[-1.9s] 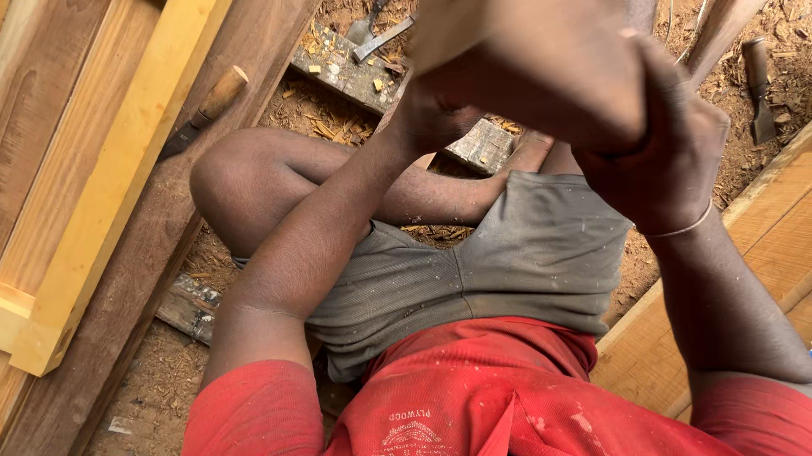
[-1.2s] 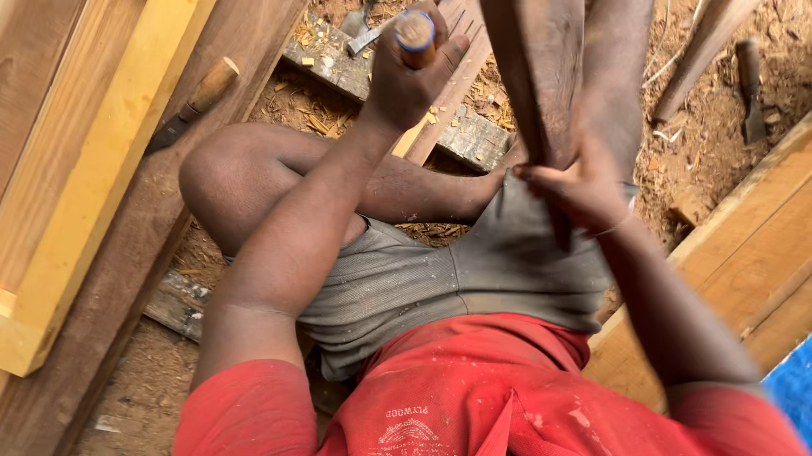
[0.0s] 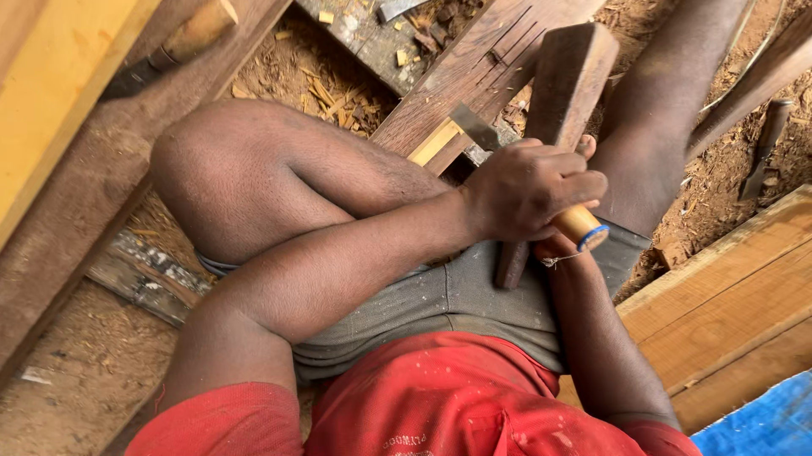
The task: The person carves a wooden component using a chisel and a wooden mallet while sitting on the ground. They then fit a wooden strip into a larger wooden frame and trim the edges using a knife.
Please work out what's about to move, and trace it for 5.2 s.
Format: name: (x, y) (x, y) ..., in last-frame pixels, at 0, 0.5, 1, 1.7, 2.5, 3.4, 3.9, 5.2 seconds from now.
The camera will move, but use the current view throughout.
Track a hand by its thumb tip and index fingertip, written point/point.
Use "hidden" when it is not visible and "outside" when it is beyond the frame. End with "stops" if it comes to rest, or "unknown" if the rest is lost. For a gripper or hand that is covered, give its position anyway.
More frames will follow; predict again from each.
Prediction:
dark wooden mallet: (561, 114) (551, 110) (552, 108) (554, 103) (555, 100) (560, 100) (554, 98) (555, 109)
chisel with blue-ringed wooden handle: (539, 190) (538, 184) (535, 185) (540, 182) (539, 177) (541, 178) (536, 177) (568, 226)
left hand: (591, 205)/(582, 193) (581, 212)/(585, 187) (581, 212)/(581, 186) (578, 213)/(590, 178) (580, 213)/(590, 174) (585, 207)/(586, 172) (591, 210)/(582, 175) (601, 230)/(594, 204)
right hand: (577, 196)/(569, 183) (584, 193)/(582, 179) (582, 189)/(582, 171) (585, 186)/(585, 163) (585, 183)/(586, 153) (584, 170)/(580, 148) (580, 183)/(575, 166) (590, 162)/(587, 146)

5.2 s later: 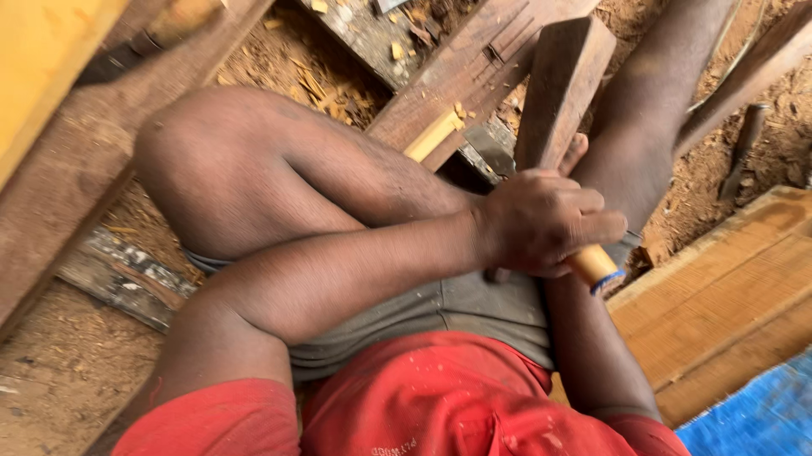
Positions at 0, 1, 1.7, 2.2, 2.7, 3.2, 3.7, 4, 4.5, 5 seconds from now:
dark wooden mallet: (553, 120) (560, 106) (735, 175) (674, 131) (697, 95) (616, 71) (607, 59) (545, 108) (567, 65) (567, 65)
chisel with blue-ringed wooden handle: (571, 241) (548, 191) (572, 189) (526, 141) (567, 94) (556, 54) outside (519, 8) (540, 63) (573, 72)
small pale yellow wooden strip: (433, 137) (433, 137) (433, 137) (433, 137) (433, 137) (433, 137) (433, 137) (433, 137) (433, 137) (442, 96)
left hand: (603, 246)/(599, 221) (590, 231)/(601, 190) (616, 207)/(607, 178) (544, 158)/(567, 132) (591, 104)/(581, 93) (590, 87)/(609, 58) (604, 3)/(574, 15) outside (567, 10)/outside (441, 114)/(417, 92)
right hand: (585, 175)/(583, 158) (578, 198)/(584, 179) (621, 206)/(680, 181) (725, 236)/outside (705, 229)/outside (703, 184)/outside (577, 180)/(636, 122) (534, 162)/(547, 140) (508, 137)/(531, 91) (533, 114)/(540, 83)

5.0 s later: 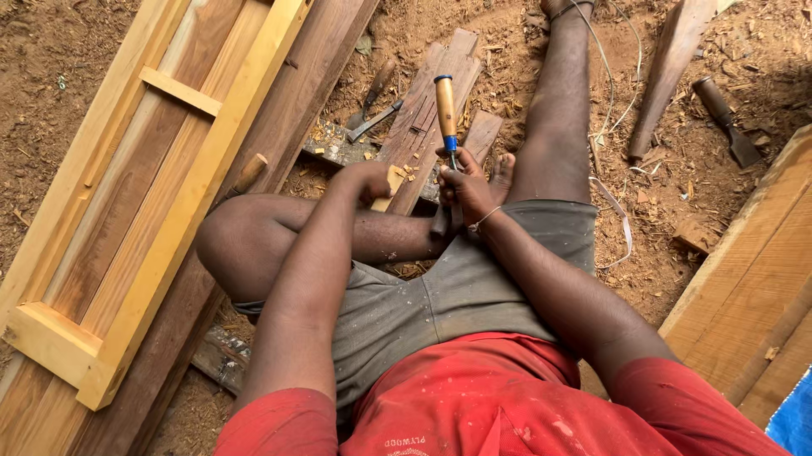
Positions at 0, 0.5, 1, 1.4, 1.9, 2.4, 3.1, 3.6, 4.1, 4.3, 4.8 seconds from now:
dark wooden mallet: (477, 142) (477, 142) (477, 142) (477, 142) (477, 142) (477, 142) (455, 147) (527, 83) (416, 79) (403, 98) (431, 97)
chisel with blue-ringed wooden handle: (449, 137) (448, 134) (456, 135) (468, 134) (452, 133) (312, 60) (338, 98) (341, 104) (346, 113) (347, 115) (351, 120)
small pale yellow wooden strip: (388, 187) (393, 180) (401, 171) (392, 182) (391, 180) (343, 183) stops
left hand: (400, 200)/(384, 195) (389, 186)/(379, 175) (389, 177)/(384, 180) (384, 185)/(379, 183) (406, 183)/(389, 170) (352, 61)/(342, 68) (372, 100)/(353, 97) (365, 102)/(349, 98) (366, 113)/(353, 103) (368, 116)/(361, 111) (375, 116)/(361, 119)
right hand: (441, 170)/(436, 152) (445, 168)/(440, 153) (451, 167)/(445, 153) (463, 165)/(459, 152) (454, 166)/(443, 151) (416, 151)/(413, 126) (429, 159)/(466, 124) (482, 115)/(522, 45) (409, 118)/(395, 42) (435, 107)/(410, 36) (417, 164)/(423, 90)

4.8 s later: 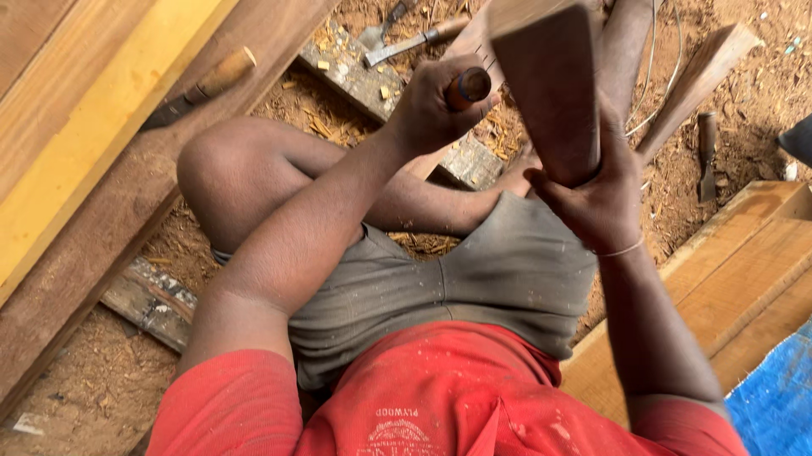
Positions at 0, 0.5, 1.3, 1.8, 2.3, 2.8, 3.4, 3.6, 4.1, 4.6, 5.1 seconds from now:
dark wooden mallet: (556, 95) (509, 167) (504, 161) (535, 138) (668, 90) (521, 69) (516, 78) (524, 86) (559, 231) (498, 142) (498, 142)
chisel with blue-ringed wooden handle: (464, 91) (451, 54) (448, 56) (453, 65) (456, 56) (448, 85) (448, 99) (458, 89) (504, 143) (488, 139) (469, 123)
left hand: (494, 97)/(477, 94) (483, 61)/(464, 61) (484, 63)/(458, 68) (491, 67)/(470, 63) (490, 59)/(466, 64) (489, 79)/(478, 81) (487, 96)/(483, 85) (490, 87)/(488, 74) (538, 141)/(526, 125) (532, 140)/(509, 111) (500, 107)/(481, 80)
right hand: (530, 170)/(584, 100) (502, 175)/(498, 170) (509, 160)/(498, 155) (511, 173)/(545, 135) (585, 169)/(721, 83) (578, 144)/(594, 44) (569, 161)/(579, 66) (560, 169)/(587, 65) (538, 200)/(536, 178) (524, 70)/(523, 55) (437, 101)/(449, 89)

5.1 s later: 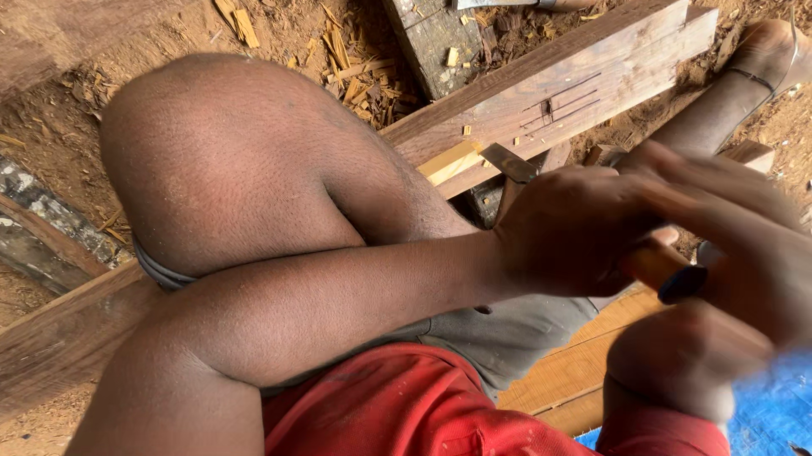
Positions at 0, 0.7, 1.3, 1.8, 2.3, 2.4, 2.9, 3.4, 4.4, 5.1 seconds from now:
chisel with blue-ringed wooden handle: (603, 231) (540, 186) (602, 274) (580, 251) (584, 261) (585, 259) (583, 266) (579, 265) (606, 267) outside
small pale yellow wooden strip: (450, 162) (450, 162) (450, 162) (527, 154) (664, 99) (713, 157) (594, 90) (532, 137) (528, 140) (692, 392)
left hand: (667, 247)/(681, 202) (639, 260)/(637, 226) (648, 321)/(647, 313) (516, 175)/(539, 96) (565, 111)/(591, 75) (668, 114)/(700, 88) (522, 111)/(543, 96) (489, 149)/(511, 85) (502, 163)/(478, 123) outside
right hand: (673, 284)/(642, 198) (645, 268)/(602, 186) (641, 243)/(605, 207) (631, 226)/(632, 212) (629, 238)/(623, 226) (626, 235)/(619, 223) (623, 246)/(614, 227) (619, 246)/(615, 227) (639, 244)/(640, 233) (683, 221)/(672, 190)

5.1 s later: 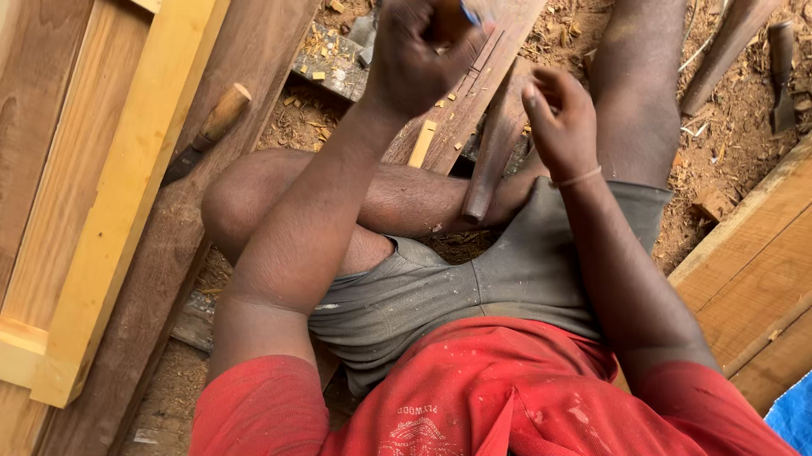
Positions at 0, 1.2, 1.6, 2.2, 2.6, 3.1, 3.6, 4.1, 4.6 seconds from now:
dark wooden mallet: (500, 137) (604, 80) (576, 85) (531, 69) (521, 71) (554, 71) (574, 72) (525, 64) (517, 66)
chisel with blue-ringed wooden handle: (450, 28) (455, 48) (464, 64) (434, 108) (427, 100) (438, 75) (443, 72) (438, 86) (440, 93)
left hand: (497, 38)/(481, 27) (497, 62)/(483, 38) (506, 73)/(487, 66) (481, 103)/(483, 82) (467, 96)/(471, 71) (478, 81)/(472, 79) (485, 76)/(462, 81) (481, 92)/(478, 77) (481, 89)/(479, 79)
right hand: (531, 85)/(529, 75) (523, 153)/(542, 123) (507, 151)/(519, 137) (609, 105)/(643, 78) (583, 122)/(620, 79) (575, 129)/(623, 91) (576, 138)/(627, 90) (589, 114)/(627, 76) (582, 115)/(617, 97)

